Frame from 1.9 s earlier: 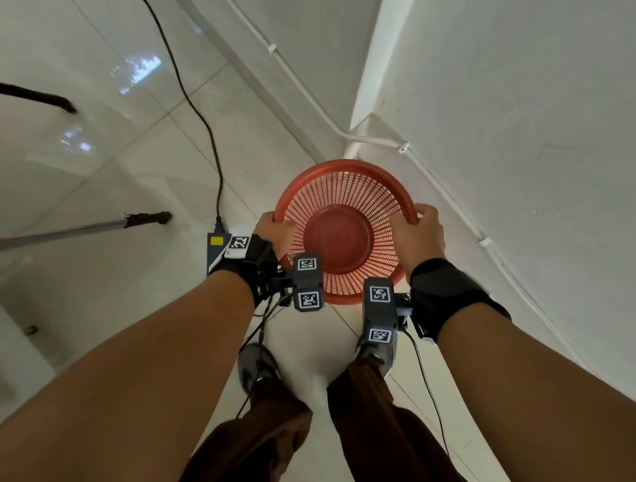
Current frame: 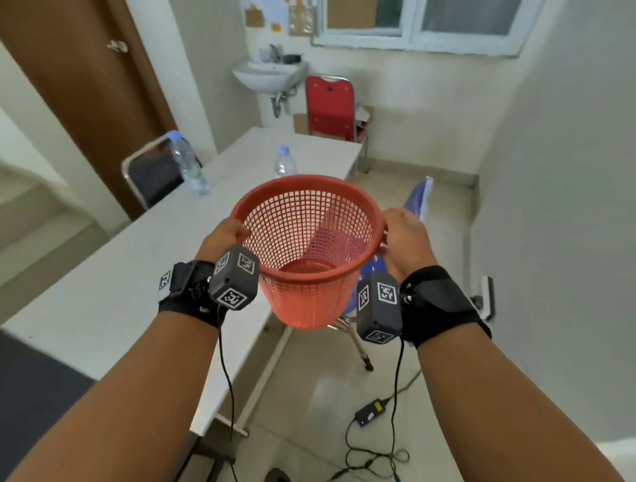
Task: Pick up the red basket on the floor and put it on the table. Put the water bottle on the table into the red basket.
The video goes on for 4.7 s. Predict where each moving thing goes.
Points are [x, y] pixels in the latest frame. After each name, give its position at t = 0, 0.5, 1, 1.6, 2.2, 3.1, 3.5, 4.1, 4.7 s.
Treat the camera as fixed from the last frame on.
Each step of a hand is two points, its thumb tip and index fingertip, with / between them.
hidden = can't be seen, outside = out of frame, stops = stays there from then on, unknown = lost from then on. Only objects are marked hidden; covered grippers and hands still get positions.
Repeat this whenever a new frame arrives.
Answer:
red plastic mesh basket: [307, 248] [236, 288] [129, 375] [171, 312] [202, 264] [227, 230] [191, 238] [29, 398] outside
clear water bottle with pale blue cap: [285, 164] [285, 164] [285, 164] [263, 259] [250, 193] [240, 229] [186, 253] outside outside
clear water bottle with pale blue cap: [188, 164] [188, 164] [188, 164] [188, 164] [188, 164] [188, 164] [188, 164] [120, 323] [51, 451]
right hand: [378, 219]/[377, 222] [301, 260]/[295, 256] [194, 295]/[236, 268] [239, 258]/[256, 250] [237, 172]/[241, 163] [239, 200]/[241, 191] [234, 152]/[241, 145] [134, 302]/[159, 273] [84, 379]/[111, 352]

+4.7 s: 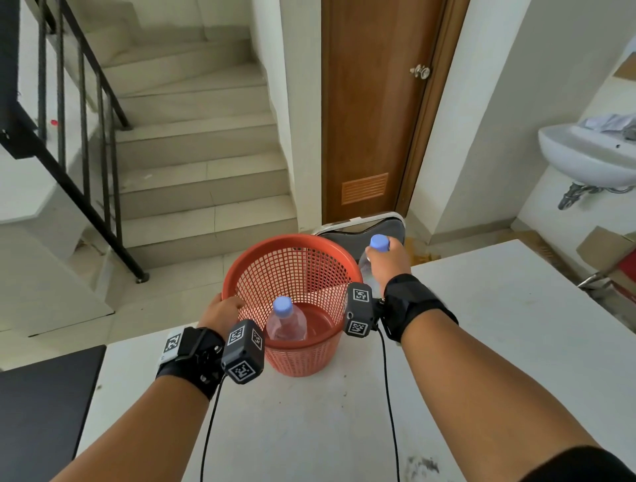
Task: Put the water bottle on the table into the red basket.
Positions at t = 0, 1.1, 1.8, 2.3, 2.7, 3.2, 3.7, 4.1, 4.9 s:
red plastic mesh basket: [294, 302] outside outside [40, 294] [113, 277] [101, 283] [118, 287] [131, 292] [123, 303]
clear water bottle with pale blue cap: [286, 321] outside outside [21, 319] [97, 295] [85, 298] [102, 298] [114, 298] [110, 322]
clear water bottle with pale blue cap: [374, 260] [128, 364] [155, 375] [165, 301] [197, 299] [198, 307] [226, 307] [239, 302] [241, 311]
left hand: [240, 301]/[240, 299] outside outside outside [17, 307]/[32, 304] outside [24, 289]/[21, 289] outside [75, 268]/[80, 260]
right hand: [370, 245]/[375, 242] outside [35, 393]/[49, 389] [94, 295]/[92, 292] [150, 281]/[155, 277] [133, 290]/[141, 285] [138, 298]/[151, 291] [147, 302]/[158, 297] [141, 318]/[161, 307]

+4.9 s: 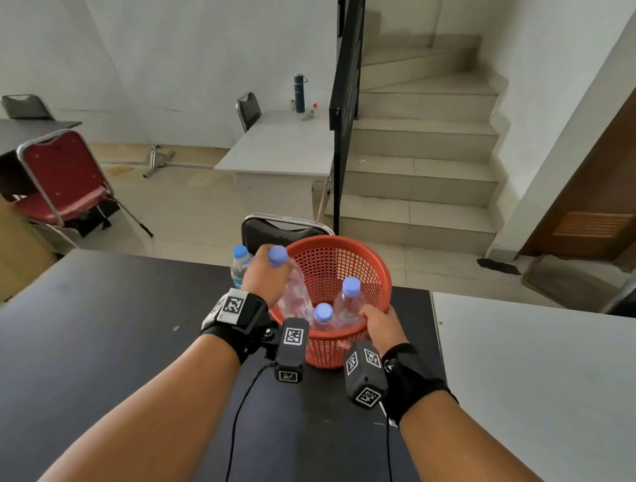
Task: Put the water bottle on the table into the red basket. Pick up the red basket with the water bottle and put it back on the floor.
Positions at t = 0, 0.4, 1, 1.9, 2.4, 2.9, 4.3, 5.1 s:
red plastic mesh basket: [331, 299] [384, 302] [544, 354] outside outside outside outside hidden
clear water bottle with pale blue cap: [323, 319] [360, 310] [521, 358] outside outside outside outside outside
clear water bottle with pale blue cap: [349, 302] [406, 314] [575, 376] outside outside outside outside hidden
clear water bottle with pale blue cap: [290, 283] [391, 272] [538, 329] outside outside outside outside outside
water bottle with blue label and cap: [240, 266] [240, 266] [450, 298] hidden outside outside outside hidden
left hand: [290, 264]/[284, 255] [313, 264]/[312, 247] [449, 277]/[450, 255] outside outside outside outside outside
right hand: [364, 316]/[368, 303] [423, 328]/[428, 315] [614, 411]/[613, 399] outside outside outside outside unknown

